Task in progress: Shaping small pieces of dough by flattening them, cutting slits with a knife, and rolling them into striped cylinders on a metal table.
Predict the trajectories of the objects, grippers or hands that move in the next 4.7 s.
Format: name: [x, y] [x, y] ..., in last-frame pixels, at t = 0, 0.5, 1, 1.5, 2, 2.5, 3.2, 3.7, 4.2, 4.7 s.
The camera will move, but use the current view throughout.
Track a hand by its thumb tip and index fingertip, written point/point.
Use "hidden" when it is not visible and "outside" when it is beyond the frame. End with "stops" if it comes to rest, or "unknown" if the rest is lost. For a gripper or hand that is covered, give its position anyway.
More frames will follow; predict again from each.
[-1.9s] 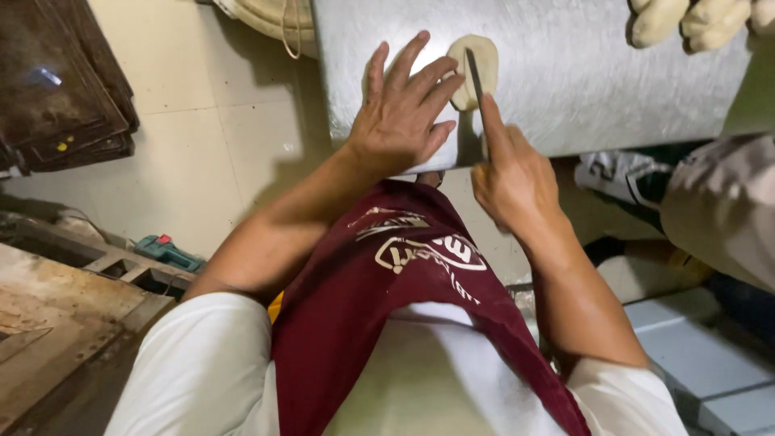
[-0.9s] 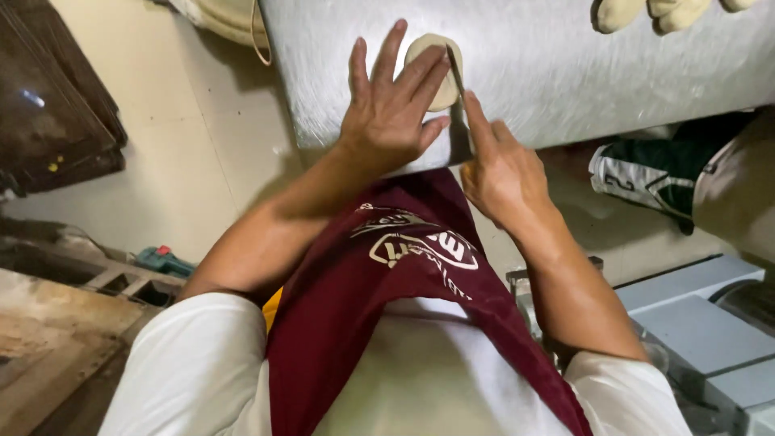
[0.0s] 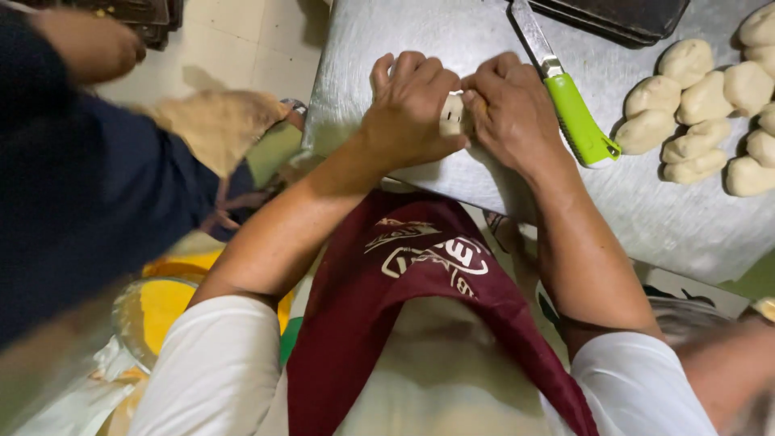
green-handled knife: [562, 92] [562, 92] [562, 92] [562, 92] [562, 92] [562, 92] [562, 92] [562, 92] [562, 92] [564, 71]
small dough piece: [453, 113] [448, 159] [460, 117] [461, 111] [497, 55] outside hidden hidden hidden hidden
small dough piece: [645, 131] [645, 131] [645, 131] [645, 131] [645, 131] [645, 131] [663, 120] [451, 125] [416, 96] [428, 109]
left hand: [466, 135]/[453, 89] [436, 173]/[443, 145] [447, 131]/[451, 104] [456, 138]/[449, 90] [450, 71]/outside outside [452, 26]/outside [426, 187]/[435, 142] [452, 169]/[444, 138] [453, 188]/[453, 111]
right hand: [469, 91]/[466, 89] [454, 181]/[457, 145] [455, 134]/[469, 108] [452, 145]/[480, 91] [508, 72]/[512, 46] outside [663, 136]/[694, 95] [459, 114]/[458, 90] [419, 68]/[415, 39] [567, 84]/[573, 39]

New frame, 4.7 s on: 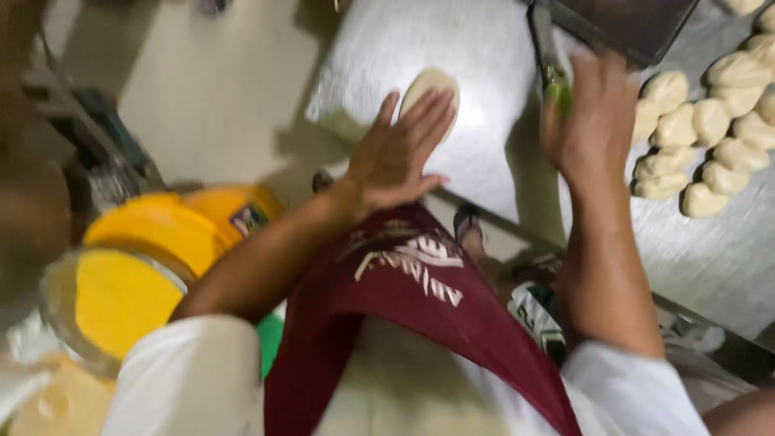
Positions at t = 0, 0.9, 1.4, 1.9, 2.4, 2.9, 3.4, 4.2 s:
green-handled knife: [556, 85] [421, 179] [437, 147] [442, 181] [499, 166] [543, 98] stops
small dough piece: [430, 102] [428, 107] [430, 106] [430, 108] [431, 106] [436, 106] [427, 124] [429, 145]
left hand: [444, 183]/[454, 106] [390, 149]/[407, 105] [404, 154]/[425, 105] [411, 155]/[431, 105] [424, 139]/[442, 96] [437, 110]/[422, 101] [439, 144]/[425, 114] [419, 159]/[426, 129]
right hand: [561, 95]/[573, 52] [408, 223]/[418, 164] [424, 188]/[439, 130] [428, 226]/[442, 167] [477, 212]/[503, 148] [448, 103]/[446, 94] [440, 113]/[445, 115] [434, 159]/[435, 130]

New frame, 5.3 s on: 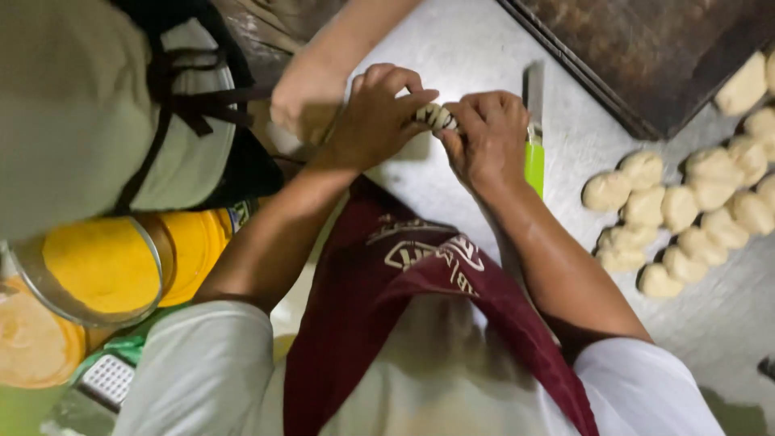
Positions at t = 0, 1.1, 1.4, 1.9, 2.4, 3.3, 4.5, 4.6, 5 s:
small dough piece: [437, 117] [422, 105] [430, 106] [430, 102] outside hidden outside outside outside
small dough piece: [642, 168] [642, 168] [642, 168] [642, 168] [642, 168] [719, 181] [464, 132] stops
left hand: [436, 125]/[435, 94] [434, 137]/[426, 102] [432, 116]/[434, 95] [421, 114]/[415, 44] outside [433, 124]/[445, 91] outside outside outside
right hand: [436, 127]/[448, 106] [424, 138]/[428, 97] [439, 123]/[438, 99] [442, 115]/[445, 104] outside [704, 182]/[739, 178] outside outside outside

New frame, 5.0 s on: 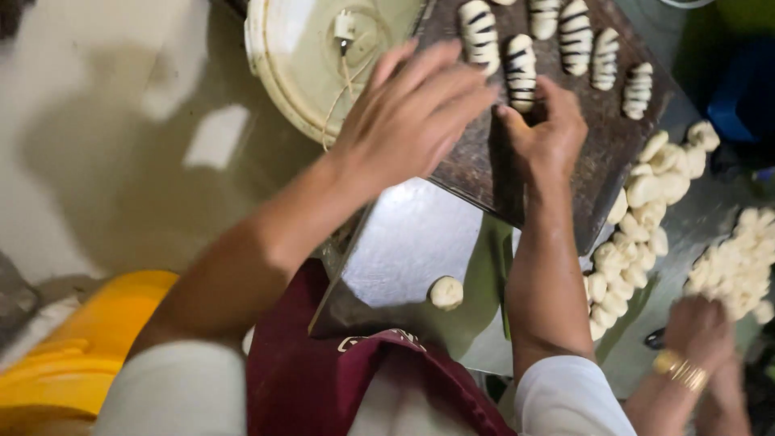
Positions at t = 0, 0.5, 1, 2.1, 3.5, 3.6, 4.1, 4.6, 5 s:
green-handled knife: [505, 303] [505, 303] [505, 303] [505, 303] [454, 305] [453, 309] [465, 328] [462, 290] [471, 306]
small dough piece: [480, 36] [465, 14] hidden hidden hidden hidden hidden hidden hidden
small dough piece: [521, 73] [506, 59] hidden hidden hidden hidden hidden hidden hidden
small dough piece: [446, 292] [446, 292] [446, 292] [458, 271] [464, 289] [460, 283] [460, 281] [457, 279] [453, 275]
left hand: [462, 109]/[495, 89] [481, 91]/[528, 67] [451, 233]/[456, 224] [471, 313]/[475, 281] [439, 309]/[454, 302] [433, 308]/[453, 301] [436, 308]/[456, 294] [453, 308]/[468, 286] [460, 302]/[472, 277]
right hand: [503, 109]/[531, 80] [493, 118]/[519, 78] [512, 267]/[505, 259] [473, 258]/[474, 247] [455, 350]/[463, 302] [454, 350]/[463, 309] [473, 373]/[476, 328] [466, 340]/[477, 296] [480, 358]/[484, 308]

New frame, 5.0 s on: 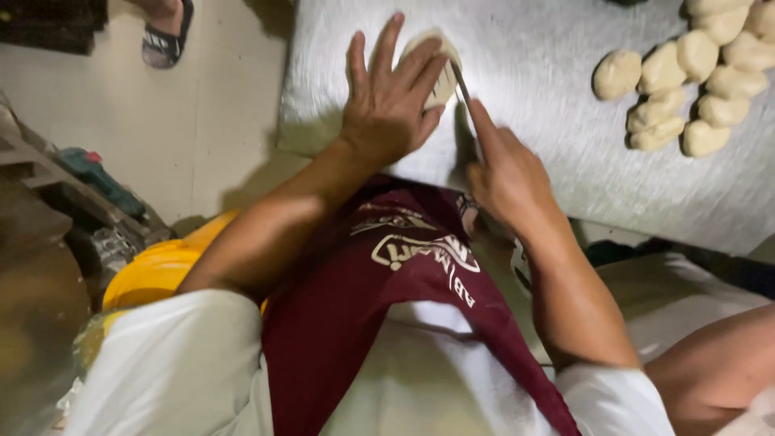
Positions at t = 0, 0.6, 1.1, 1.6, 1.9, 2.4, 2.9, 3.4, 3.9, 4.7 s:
green-handled knife: [473, 119] [554, 48] stops
small dough piece: [431, 69] [434, 66] [436, 92] [435, 86] [437, 102] [433, 81] [428, 59] outside outside outside
small dough piece: [618, 74] [618, 74] [618, 74] [618, 74] [618, 74] [618, 74] [618, 74] [618, 74] [618, 74] [658, 58]
left hand: [446, 103]/[444, 52] [447, 74]/[423, 61] [454, 104]/[430, 82] [428, 103]/[423, 81] [427, 116]/[424, 98] [423, 111]/[422, 54] [430, 68]/[426, 30] [381, 62]/outside [393, 5]/outside outside
right hand: [480, 170]/[473, 99] [447, 54]/[438, 53] [453, 71]/[462, 78] [437, 107]/[436, 74] [438, 121]/[439, 93] [443, 121]/[449, 52] [431, 78]/[438, 39] outside [654, 59]/[646, 25] [666, 59]/[697, 12]

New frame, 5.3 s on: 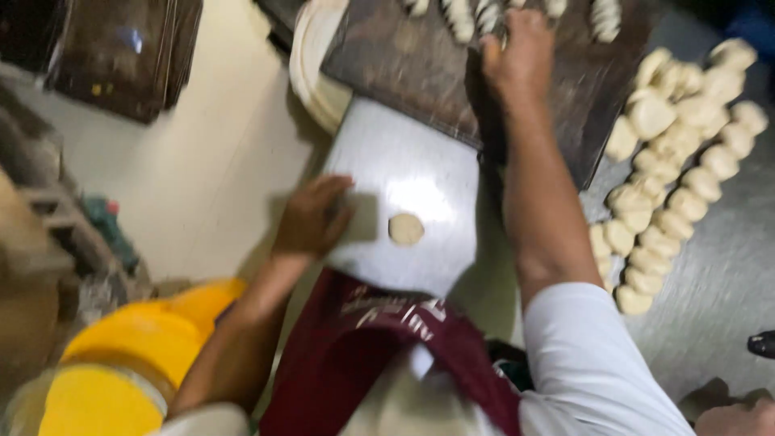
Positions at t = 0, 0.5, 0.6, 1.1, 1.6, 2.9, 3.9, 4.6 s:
green-handled knife: [510, 206] [510, 206] [510, 206] [510, 206] [510, 206] [402, 240] [423, 237] [507, 223]
small dough piece: [406, 228] [406, 228] [406, 228] [426, 190] [406, 196] [419, 193] stops
left hand: [348, 202]/[349, 179] [371, 226]/[378, 205] [394, 262]/[404, 243] [407, 271]/[409, 246] [426, 255]/[427, 213] [384, 226]/[399, 194] [409, 227]/[426, 190] [417, 198]/[422, 167]

